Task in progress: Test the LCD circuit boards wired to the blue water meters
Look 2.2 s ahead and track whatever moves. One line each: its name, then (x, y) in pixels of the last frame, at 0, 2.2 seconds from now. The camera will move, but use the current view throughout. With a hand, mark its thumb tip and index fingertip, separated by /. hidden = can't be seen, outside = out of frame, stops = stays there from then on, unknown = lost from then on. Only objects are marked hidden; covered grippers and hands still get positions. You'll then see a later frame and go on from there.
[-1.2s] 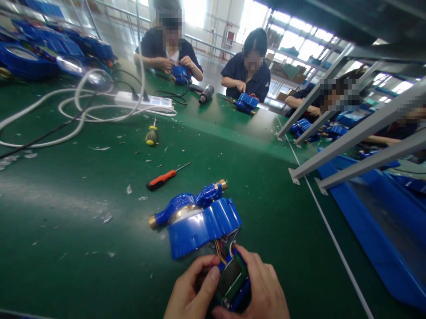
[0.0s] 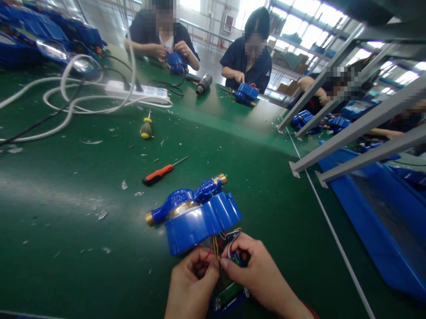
right hand: (223, 262)/(225, 263) (237, 259)/(231, 248)

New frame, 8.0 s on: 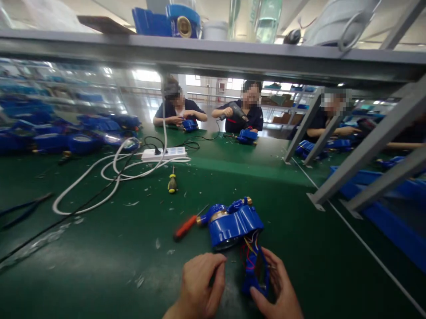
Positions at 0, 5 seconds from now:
LCD circuit board in blue holder: (256, 273) (265, 267)
right hand: (253, 283)/(263, 252) (283, 283)/(283, 245)

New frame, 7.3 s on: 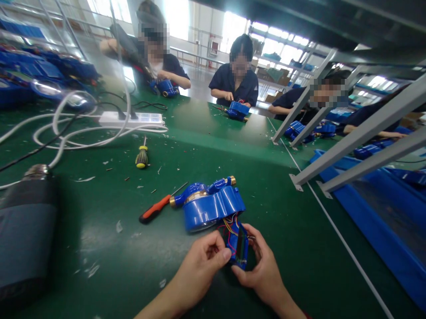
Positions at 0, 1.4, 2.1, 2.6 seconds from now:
left hand: (231, 249)/(222, 261) (220, 242)/(216, 258) (220, 254)/(223, 253) (220, 252)/(225, 253)
right hand: (235, 265)/(244, 227) (237, 255)/(252, 230) stops

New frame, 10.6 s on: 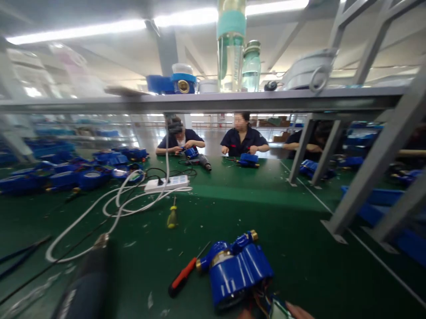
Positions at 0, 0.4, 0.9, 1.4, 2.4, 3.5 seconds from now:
LCD circuit board in blue holder: (278, 310) (282, 317) outside outside outside outside
blue water meter: (237, 269) (237, 269) (237, 269) (237, 269) (245, 261) (242, 254)

